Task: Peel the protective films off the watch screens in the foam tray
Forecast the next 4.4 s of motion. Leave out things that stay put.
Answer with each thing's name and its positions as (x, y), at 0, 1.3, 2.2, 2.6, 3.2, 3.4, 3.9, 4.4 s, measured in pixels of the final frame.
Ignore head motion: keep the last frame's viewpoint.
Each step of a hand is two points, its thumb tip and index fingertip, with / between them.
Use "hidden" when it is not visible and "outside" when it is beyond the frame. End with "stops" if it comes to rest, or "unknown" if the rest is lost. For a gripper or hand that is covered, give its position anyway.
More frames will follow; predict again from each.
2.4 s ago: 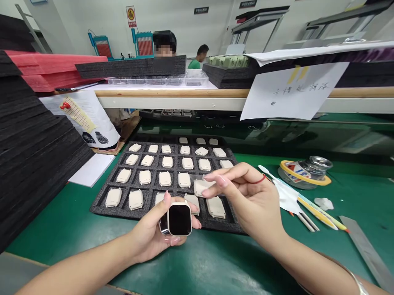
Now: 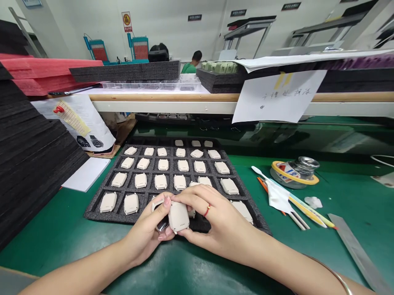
beige smartwatch body: (179, 216) (198, 188) stops
beige smartwatch body: (161, 220) (165, 218) (168, 226) (169, 221) (171, 220) (174, 219) (176, 224) (174, 221)
clear protective film: hidden hidden (169, 227) (170, 222) (171, 220) (174, 219) (184, 203) (183, 193)
left hand: (174, 195)/(179, 205) (183, 210)/(181, 207) (179, 201)/(183, 225) (184, 205)/(181, 219) (172, 195)/(180, 218) (173, 196)/(180, 219) (172, 195)/(190, 219) (169, 193)/(190, 214)
right hand: (181, 224)/(170, 203) (196, 195)/(195, 182) (189, 239)/(192, 244) (187, 237)/(192, 243) (174, 261)/(183, 251) (173, 244)/(179, 223) (190, 202)/(195, 210) (195, 194)/(195, 195)

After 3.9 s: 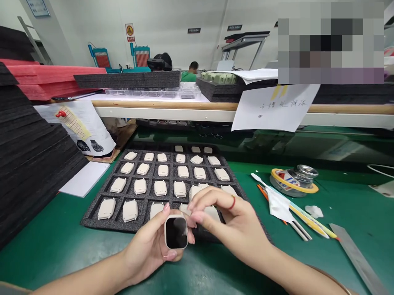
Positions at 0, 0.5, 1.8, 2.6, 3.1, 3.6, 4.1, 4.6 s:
beige smartwatch body: (195, 191) (195, 191) (195, 191) (195, 191) (195, 191) (195, 191) (202, 198) (196, 190)
beige smartwatch body: (176, 233) (174, 230) (176, 226) (197, 190) (198, 195) (198, 190) (199, 193) (193, 187)
beige smartwatch body: (198, 204) (198, 204) (198, 204) (198, 204) (198, 204) (198, 204) (198, 203) (196, 195)
clear protective film: (185, 211) (184, 201) hidden hidden hidden hidden hidden hidden
left hand: (172, 203)/(190, 228) (170, 200)/(191, 223) (171, 198)/(185, 221) (175, 204)/(176, 227) (209, 255)/(192, 257) (192, 274)/(209, 269) (216, 214)/(220, 191) (201, 204)/(203, 189)
right hand: (191, 211)/(196, 219) (196, 202)/(196, 203) (179, 237)/(171, 208) (197, 195)/(197, 182) (195, 205)/(184, 187) (202, 173)/(211, 187) (203, 180)/(211, 188) (201, 178)/(208, 189)

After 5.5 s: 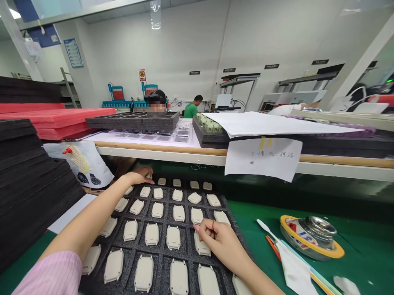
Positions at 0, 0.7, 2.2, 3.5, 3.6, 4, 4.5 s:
left hand: (153, 178)/(153, 173) (142, 175)/(141, 172) (144, 189)/(142, 180) (151, 272)/(148, 233) (151, 277)/(147, 237) (146, 283)/(143, 247) outside/(150, 289)
right hand: (195, 224)/(207, 241) (195, 225)/(207, 242) (194, 227)/(200, 240) (188, 284)/(195, 243) outside/(194, 252) outside/(188, 287) outside

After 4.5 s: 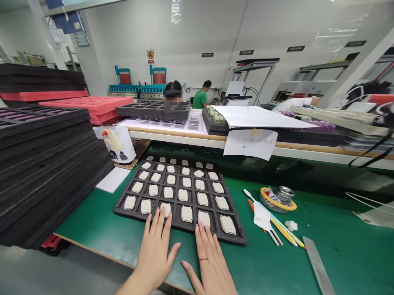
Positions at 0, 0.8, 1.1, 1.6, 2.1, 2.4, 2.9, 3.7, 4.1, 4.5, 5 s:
left hand: (176, 239)/(173, 213) (178, 179)/(173, 168) (178, 181)/(174, 169) (181, 196)/(177, 182) (182, 197)/(178, 183) (182, 198)/(178, 183) (183, 201)/(179, 185) (181, 205)/(175, 188) (166, 190)/(159, 174) (170, 188)/(163, 172) (161, 173)/(158, 161)
right hand: (185, 255)/(195, 227) (178, 182)/(185, 172) (178, 183)/(185, 173) (182, 195)/(182, 180) (196, 169)/(197, 165) (195, 174)/(194, 167) (185, 199)/(192, 184) (183, 220)/(186, 196) stops

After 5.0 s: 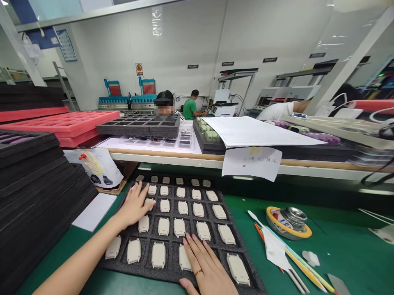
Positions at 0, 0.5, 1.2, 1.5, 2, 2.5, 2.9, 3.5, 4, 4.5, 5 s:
left hand: (152, 201)/(148, 185) (146, 191)/(142, 185) (165, 247)/(165, 218) (168, 273)/(168, 238) (177, 260)/(184, 232) (189, 250)/(190, 223) (191, 276)/(192, 236) (181, 268)/(187, 251) (178, 281)/(191, 254) (179, 248)/(191, 227) (183, 273)/(191, 243)
right hand: (181, 273)/(184, 240) (180, 275)/(185, 240) (181, 262)/(185, 226) (181, 225)/(191, 204) (182, 270)/(188, 233) (190, 280)/(194, 235) (179, 247)/(181, 220) (181, 265)/(183, 237) (187, 279)/(180, 243) (185, 254)/(181, 231) (193, 278)/(186, 247)

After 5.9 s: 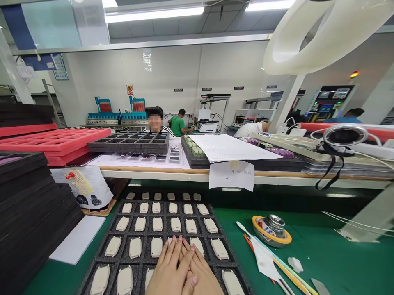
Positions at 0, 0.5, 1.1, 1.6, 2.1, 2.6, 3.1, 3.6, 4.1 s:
left hand: (192, 276)/(195, 245) (193, 290)/(195, 258) outside/(196, 278) (179, 255)/(176, 234) (181, 253)/(180, 242) (187, 262)/(184, 233) outside/(186, 255) outside/(187, 253) outside/(189, 257)
right hand: (186, 273)/(170, 244) (190, 278)/(174, 257) outside/(183, 270) (179, 263)/(181, 236) (195, 251)/(194, 225) (189, 250)/(192, 227) (186, 275)/(191, 244) (189, 273)/(190, 249) (189, 271)/(189, 248)

